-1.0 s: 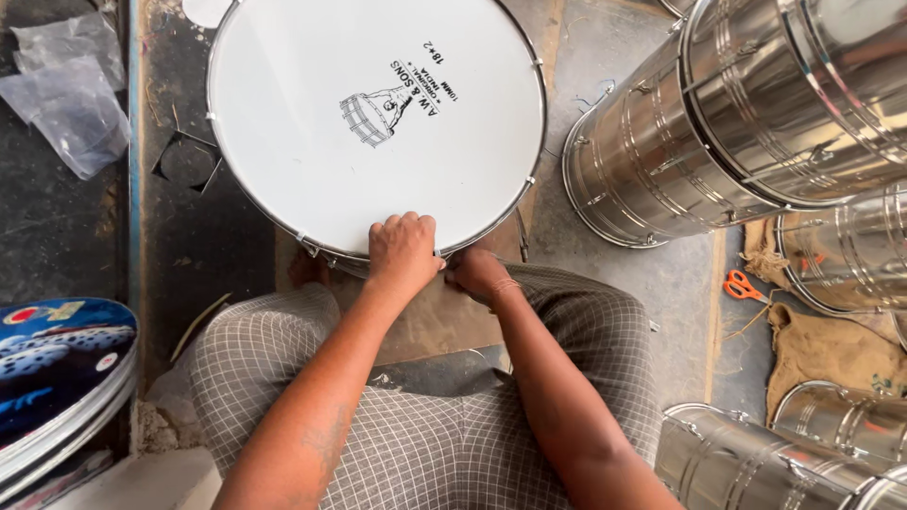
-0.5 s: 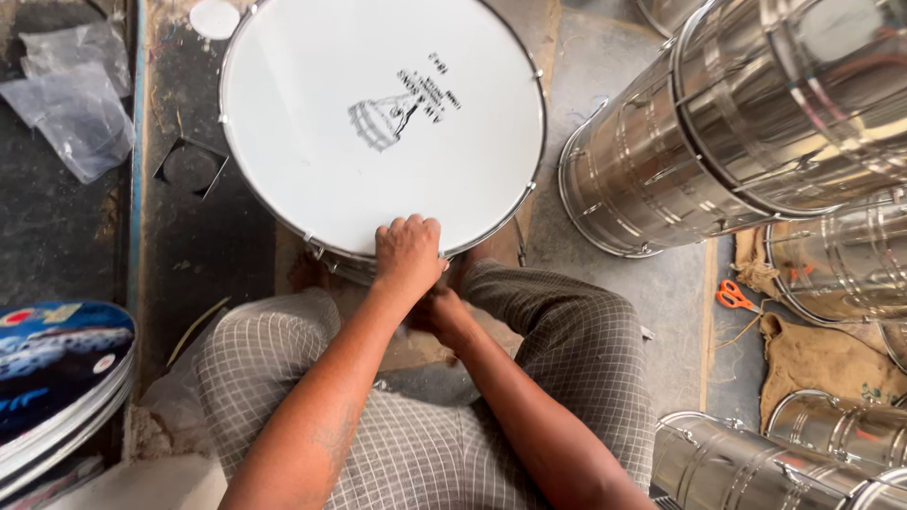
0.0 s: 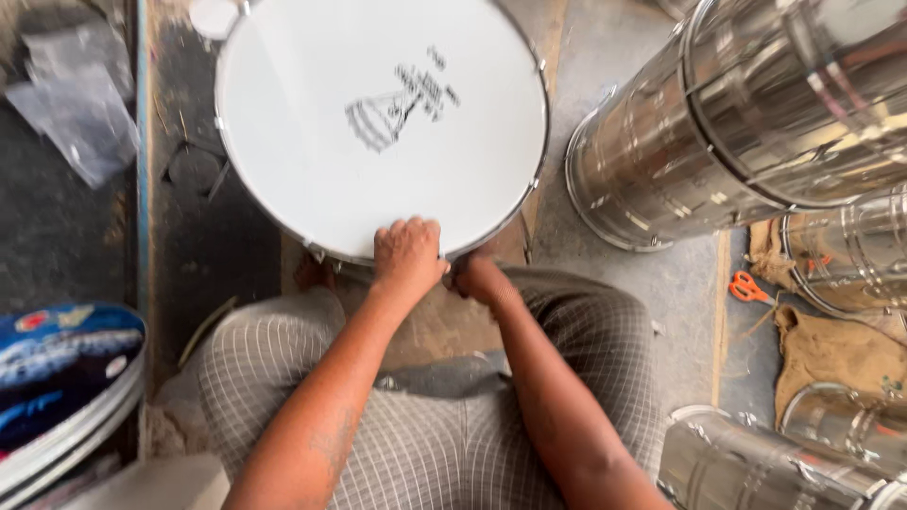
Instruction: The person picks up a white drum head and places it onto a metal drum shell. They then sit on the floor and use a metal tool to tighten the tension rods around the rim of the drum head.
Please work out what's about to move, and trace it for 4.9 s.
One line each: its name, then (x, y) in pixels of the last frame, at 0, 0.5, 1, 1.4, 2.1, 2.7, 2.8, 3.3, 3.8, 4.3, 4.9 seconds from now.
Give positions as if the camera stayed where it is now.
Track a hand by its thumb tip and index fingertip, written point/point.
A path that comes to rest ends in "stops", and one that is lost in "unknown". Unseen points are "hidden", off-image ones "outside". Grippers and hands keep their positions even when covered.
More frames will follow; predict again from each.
metal drum with white printed head: (383, 122) (388, 127) (393, 132) (394, 144) (392, 124) (397, 117) stops
small metal wrench: hidden (491, 248) (538, 189) (484, 256) (414, 302) (419, 293) (421, 289) (445, 287) hidden hidden (426, 284)
left hand: (444, 261)/(429, 238) (265, 172)/(249, 183) (349, 242)/(337, 246) (439, 283)/(424, 258) (448, 263)/(433, 250) (450, 264)/(435, 248) (451, 263)/(435, 248) (452, 266)/(435, 249) (452, 264)/(435, 246) (453, 266)/(437, 247) (446, 253)/(433, 244)
right hand: (461, 273)/(466, 274) (466, 241)/(476, 246) (520, 191)/(527, 198) (497, 264)/(492, 254) (414, 307)/(409, 301) (416, 297)/(410, 289) (423, 292)/(417, 290) (442, 290)/(440, 291) (398, 278)/(394, 275) (441, 275)/(445, 278) (430, 271)/(424, 278)

